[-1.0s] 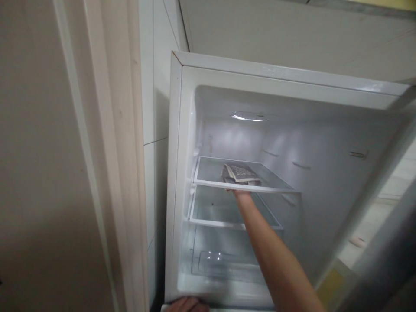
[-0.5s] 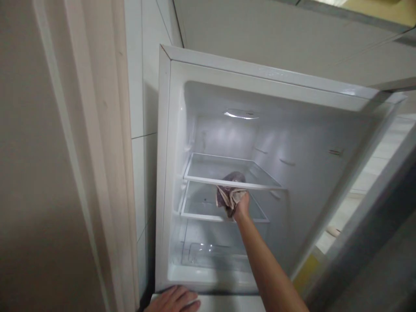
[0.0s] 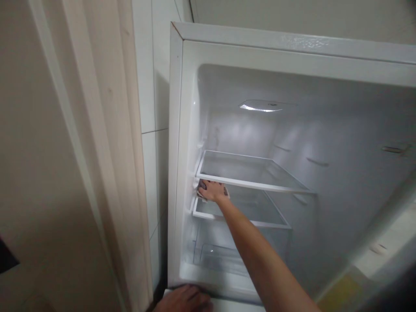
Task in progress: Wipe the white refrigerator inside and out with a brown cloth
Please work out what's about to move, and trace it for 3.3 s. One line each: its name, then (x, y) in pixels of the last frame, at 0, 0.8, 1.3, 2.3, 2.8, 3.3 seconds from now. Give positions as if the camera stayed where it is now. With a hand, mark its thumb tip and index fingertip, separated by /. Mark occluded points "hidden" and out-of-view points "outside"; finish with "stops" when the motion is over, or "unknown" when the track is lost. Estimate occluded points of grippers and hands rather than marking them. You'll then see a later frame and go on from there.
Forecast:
brown cloth: (211, 190) (259, 205) (210, 189) (233, 181) (209, 202) (292, 216)
right hand: (201, 188)/(205, 182) (251, 203)/(255, 195) (202, 187)/(204, 181) (225, 178)/(228, 178) (203, 203)/(204, 195) (275, 218)/(267, 214)

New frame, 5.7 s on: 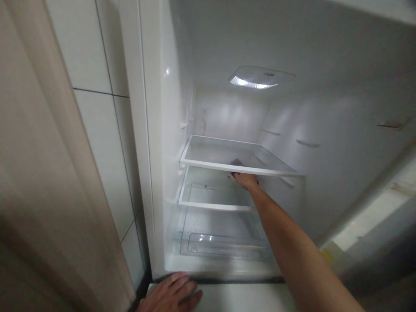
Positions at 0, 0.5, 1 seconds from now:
brown cloth: (239, 170) (207, 195) (254, 249)
left hand: (180, 300)/(202, 293) outside/(198, 288) (212, 213)/(213, 207)
right hand: (234, 170)/(235, 168) (205, 201)/(200, 191) (256, 262)/(242, 240)

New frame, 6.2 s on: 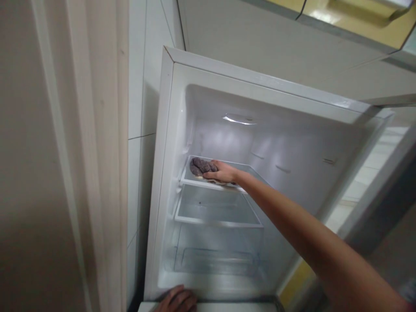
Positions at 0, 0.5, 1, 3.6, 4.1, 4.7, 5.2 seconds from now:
brown cloth: (205, 169) (196, 158) (248, 179) (210, 160) (203, 160) (194, 161) (233, 211)
right hand: (204, 175)/(206, 174) (193, 164)/(195, 156) (240, 181)/(242, 178) (204, 165)/(208, 164) unknown

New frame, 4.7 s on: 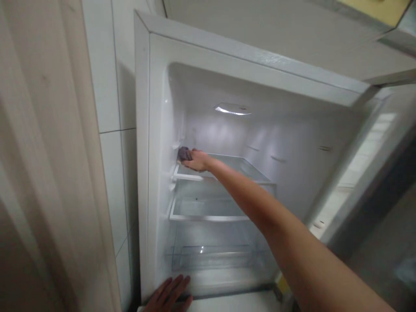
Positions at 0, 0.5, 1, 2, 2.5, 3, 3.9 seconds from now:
brown cloth: (187, 156) (230, 205) (218, 195) (195, 178) hidden hidden (238, 210)
left hand: (181, 300)/(193, 295) outside/(195, 299) unknown
right hand: (186, 163)/(190, 158) (226, 214)/(227, 196) unknown

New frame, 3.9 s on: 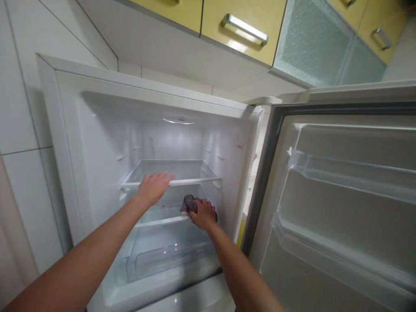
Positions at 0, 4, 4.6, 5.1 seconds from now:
brown cloth: (195, 207) (167, 161) (178, 159) (163, 174)
left hand: (167, 183)/(173, 175) (145, 197)/(150, 181) unknown
right hand: (190, 211)/(194, 202) (156, 167)/(168, 162) (172, 158)/(177, 159) (158, 176)/(164, 172)

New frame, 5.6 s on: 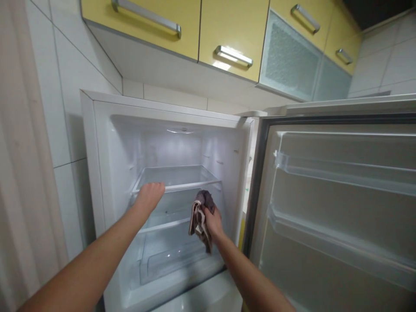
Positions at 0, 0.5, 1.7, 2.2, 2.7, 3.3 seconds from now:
brown cloth: (202, 217) (202, 190) hidden hidden (196, 201) (186, 198)
right hand: (203, 204)/(202, 201) (218, 177)/(204, 176) unknown

